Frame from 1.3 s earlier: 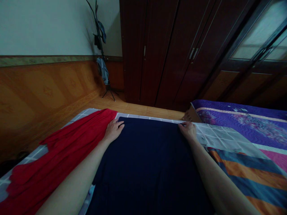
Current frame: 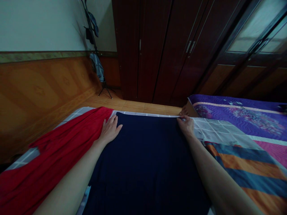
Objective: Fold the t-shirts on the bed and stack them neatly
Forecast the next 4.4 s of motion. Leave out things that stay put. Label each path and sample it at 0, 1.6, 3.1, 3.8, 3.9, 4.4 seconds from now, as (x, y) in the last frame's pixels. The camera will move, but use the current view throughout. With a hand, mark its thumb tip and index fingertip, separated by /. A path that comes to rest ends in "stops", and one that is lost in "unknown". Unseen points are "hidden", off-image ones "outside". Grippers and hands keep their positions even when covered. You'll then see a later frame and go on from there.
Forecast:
navy polo shirt with light blue and white trim: (148, 166) (134, 191) (137, 190) (136, 186) stops
left hand: (121, 124)/(118, 116) (119, 118)/(115, 105) outside outside outside outside
right hand: (178, 118)/(179, 118) outside outside outside outside outside

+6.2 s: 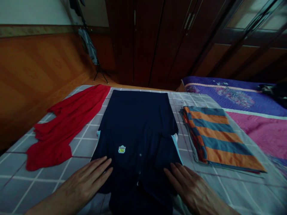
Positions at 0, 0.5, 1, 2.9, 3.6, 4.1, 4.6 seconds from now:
navy polo shirt with light blue and white trim: (139, 139) (139, 128) (140, 112) (135, 132) (137, 132) stops
left hand: (91, 178)/(113, 170) (103, 145)/(111, 150) unknown
right hand: (188, 187)/(165, 174) (177, 155)/(176, 157) (159, 100)/(161, 102) (185, 142)/(179, 138) (167, 118)/(168, 119) (169, 118)/(170, 117) (167, 113)/(165, 112)

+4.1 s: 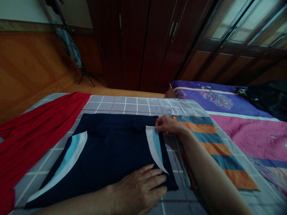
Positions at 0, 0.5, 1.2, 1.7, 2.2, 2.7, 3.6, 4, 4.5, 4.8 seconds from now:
navy polo shirt with light blue and white trim: (117, 152) (116, 151) (124, 156) (123, 155) (124, 153) (121, 151) (116, 154) (116, 153) (119, 154) (118, 154)
left hand: (159, 205)/(168, 191) (158, 207)/(167, 192) (135, 123)/(145, 121) (133, 118)/(134, 118) (121, 113)/(123, 109) (101, 116)/(96, 125) (105, 121)/(107, 112) (104, 120)/(104, 110) (105, 126)/(106, 117) (98, 127)/(96, 118)
right hand: (156, 130)/(157, 130) (153, 125)/(151, 124) (141, 135)/(137, 134) (143, 133)/(138, 132) (141, 132)/(138, 130) (141, 134)/(138, 131) (107, 141)/(106, 139) (105, 140)/(108, 128) stops

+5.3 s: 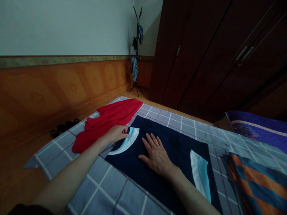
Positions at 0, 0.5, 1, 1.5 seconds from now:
left hand: (129, 135)/(126, 135) (139, 144)/(141, 132) (145, 176)/(151, 146) (151, 190)/(160, 159)
right hand: (140, 155)/(143, 138) (142, 151)/(146, 137) (154, 169)/(158, 148) (175, 200)/(180, 176)

